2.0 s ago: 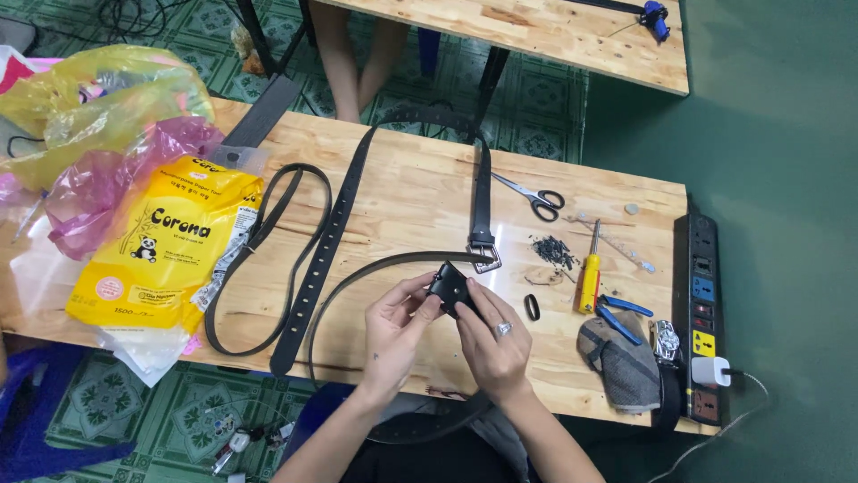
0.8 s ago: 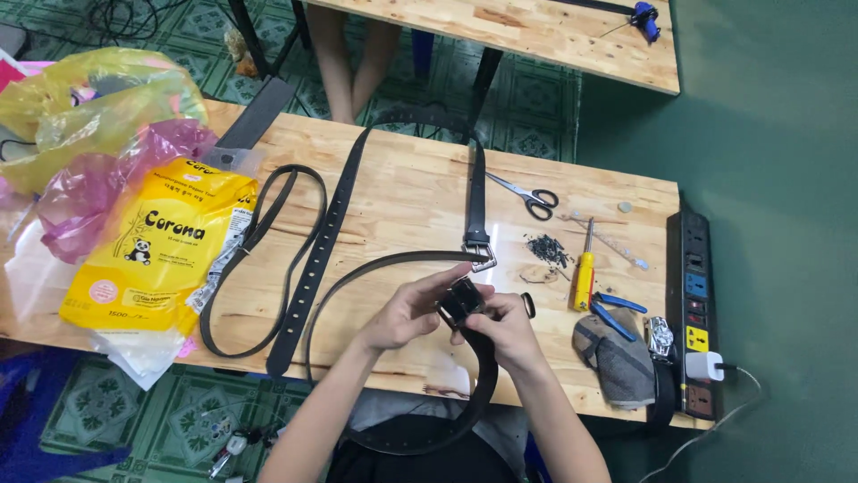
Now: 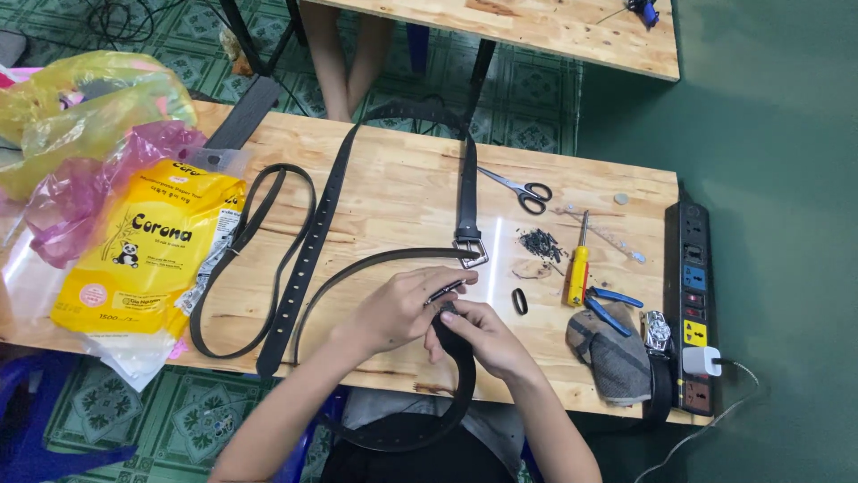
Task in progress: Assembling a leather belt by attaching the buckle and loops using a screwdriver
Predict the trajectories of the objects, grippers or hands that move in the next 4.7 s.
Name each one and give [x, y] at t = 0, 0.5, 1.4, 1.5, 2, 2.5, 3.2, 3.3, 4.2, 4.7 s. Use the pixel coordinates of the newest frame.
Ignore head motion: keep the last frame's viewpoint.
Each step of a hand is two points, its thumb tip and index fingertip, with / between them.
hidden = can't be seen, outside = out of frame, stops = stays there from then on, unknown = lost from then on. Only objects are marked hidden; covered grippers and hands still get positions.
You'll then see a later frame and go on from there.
black leather belt with metal buckle: [449, 311] [449, 332] [418, 324] [421, 316] [437, 292] [432, 285] [412, 288] [393, 273] [455, 382] [440, 390]
left hand: [457, 295]/[474, 276] [432, 304]/[456, 281] [409, 359]/[434, 296] [411, 353]/[434, 278] [416, 304]/[448, 256] [425, 315]/[459, 251] [445, 279]/[442, 303] [431, 267]/[430, 286] [462, 417]/[441, 344] [433, 425]/[421, 355]
right hand: [430, 316]/[417, 321] [439, 316]/[419, 322] [427, 338]/[418, 347] [428, 332]/[420, 342] [442, 306]/[434, 326] [427, 305]/[418, 306] [426, 313]/[430, 348] [417, 318]/[413, 335] [454, 371]/[447, 377] [432, 393]/[436, 407]

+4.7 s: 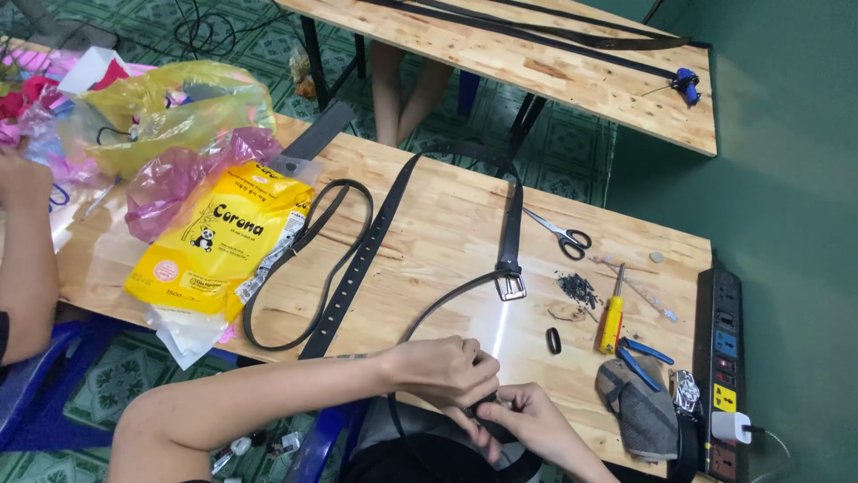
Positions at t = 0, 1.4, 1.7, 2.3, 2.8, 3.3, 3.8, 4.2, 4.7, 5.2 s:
black leather belt with metal buckle: [488, 409] [509, 371] [499, 395] [509, 406] [522, 370] [521, 288] [454, 299] [450, 307] [463, 313] [490, 284]
left hand: [483, 442]/[475, 371] [527, 424]/[491, 359] [506, 446]/[482, 368] [504, 436]/[495, 367] [518, 379]/[537, 309] [446, 267]/[486, 255] [390, 200]/[400, 182] [388, 207]/[421, 196] [451, 242]/[487, 239] [478, 258]/[508, 256]
right hand: [477, 412]/[479, 428] [520, 402]/[504, 389] [501, 389]/[500, 415] [494, 406]/[487, 403] [499, 361]/[501, 361] [558, 335]/[494, 323] [526, 382]/[505, 354] [510, 400]/[500, 373] [468, 379]/[474, 366] [478, 313]/[477, 291]

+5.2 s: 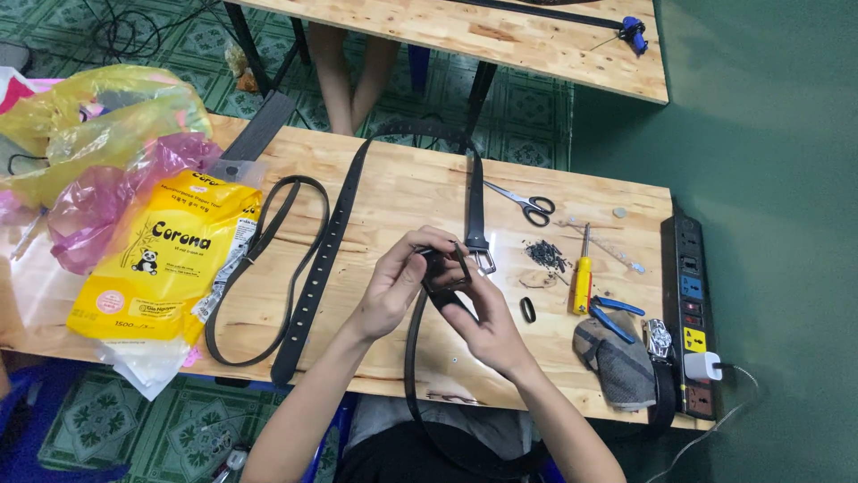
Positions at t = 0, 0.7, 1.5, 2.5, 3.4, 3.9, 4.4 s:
black leather belt with metal buckle: [444, 274] [444, 270] [449, 274] [435, 277] [451, 281] [457, 297] [467, 313]
left hand: [421, 251]/[455, 244] [423, 256]/[430, 254] [444, 281]/[447, 275] [430, 279]/[429, 260] [441, 279]/[450, 258] [445, 294]/[455, 267] [473, 347]/[474, 278]
right hand: [438, 304]/[435, 281] [442, 288]/[443, 294] [460, 293]/[442, 280] [440, 295]/[434, 299] [458, 290]/[449, 271] [468, 297]/[459, 274] [473, 304]/[477, 264]

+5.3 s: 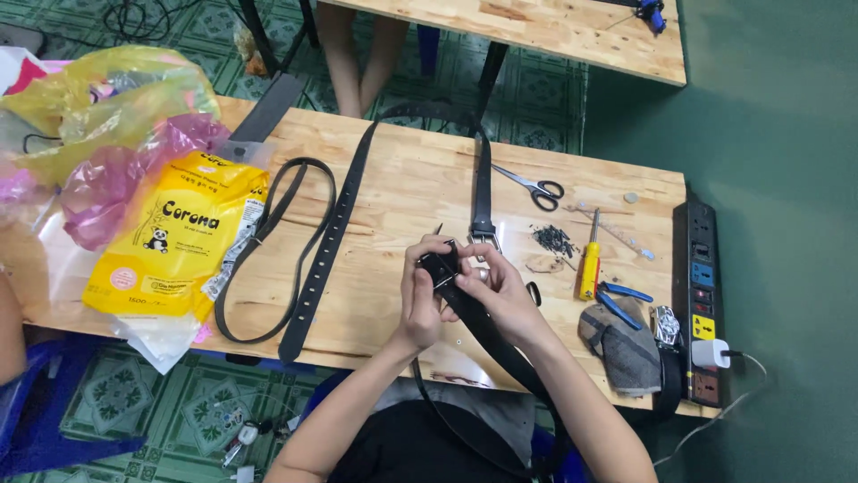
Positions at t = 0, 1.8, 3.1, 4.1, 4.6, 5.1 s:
black leather belt with metal buckle: [448, 279] [511, 270] [533, 293] [512, 297] [527, 266] [498, 268]
left hand: [414, 266]/[444, 248] outside [439, 418]/[482, 330] outside outside [62, 261]/[53, 256]
right hand: [456, 277]/[461, 258] [525, 282]/[518, 283] [538, 310]/[543, 313] [518, 313]/[516, 302] [530, 282]/[528, 291] [502, 282]/[502, 284]

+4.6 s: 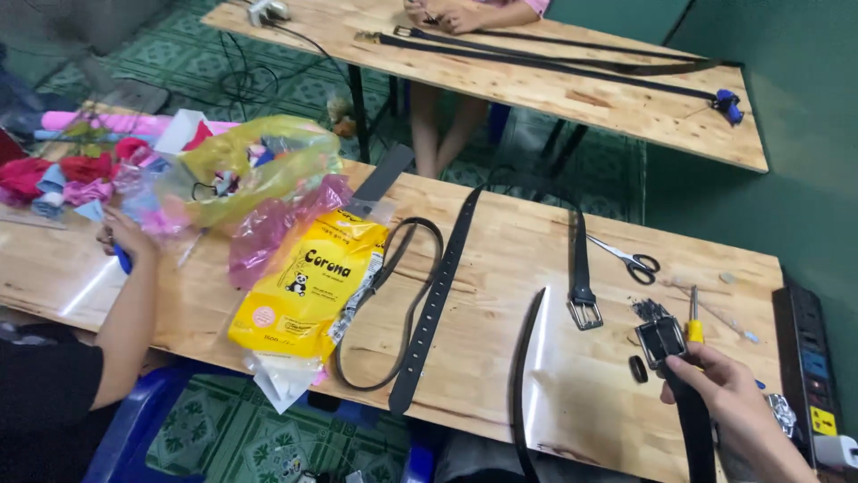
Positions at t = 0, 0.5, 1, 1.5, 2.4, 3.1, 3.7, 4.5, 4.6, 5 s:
black leather belt with metal buckle: [664, 345] [633, 343] [650, 312] [661, 327] [676, 373] [615, 314] [597, 310] [609, 331] [608, 326] [625, 317]
left hand: [83, 200]/[74, 172] [233, 297]/[226, 291] [658, 320]/[667, 278] [663, 296]/[697, 274] [697, 396]/[727, 347] [633, 279]/[634, 289] [601, 271]/[604, 279] [623, 344]/[619, 310] [626, 340]/[618, 308] [621, 317]/[626, 292]
right hand: [669, 362]/[664, 370] [639, 358]/[638, 360] [640, 334]/[641, 335] [664, 339]/[640, 344] [668, 375]/[660, 391] [595, 316]/[604, 339] [586, 315]/[587, 337] [611, 319]/[594, 340] [615, 322]/[597, 338] [643, 320]/[603, 321]

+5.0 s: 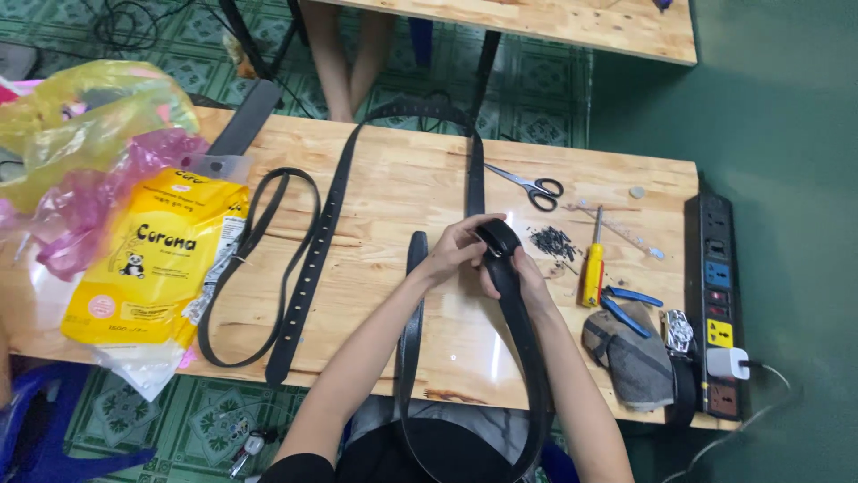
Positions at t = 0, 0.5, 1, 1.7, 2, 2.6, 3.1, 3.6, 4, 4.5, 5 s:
black leather belt with metal buckle: [499, 246] [489, 238] [484, 236] [484, 237] [482, 238] [481, 238] [480, 238] [480, 236] [488, 229] stops
left hand: [488, 247]/[500, 218] [468, 224]/[488, 207] [468, 220]/[487, 206] [466, 217]/[488, 204] [463, 217]/[490, 205] [462, 217]/[489, 206] [464, 217]/[490, 205] [461, 216]/[489, 204] [485, 245]/[492, 211] [494, 240]/[489, 209] [489, 239]/[487, 214]
right hand: [518, 247]/[480, 252] [505, 247]/[477, 253] [500, 245]/[480, 254] [497, 248]/[479, 245] [493, 251]/[478, 243] [487, 254]/[476, 240] [485, 252]/[473, 242] [486, 250]/[476, 258] [492, 244]/[476, 258] [492, 243]/[482, 251] [497, 237]/[478, 251]

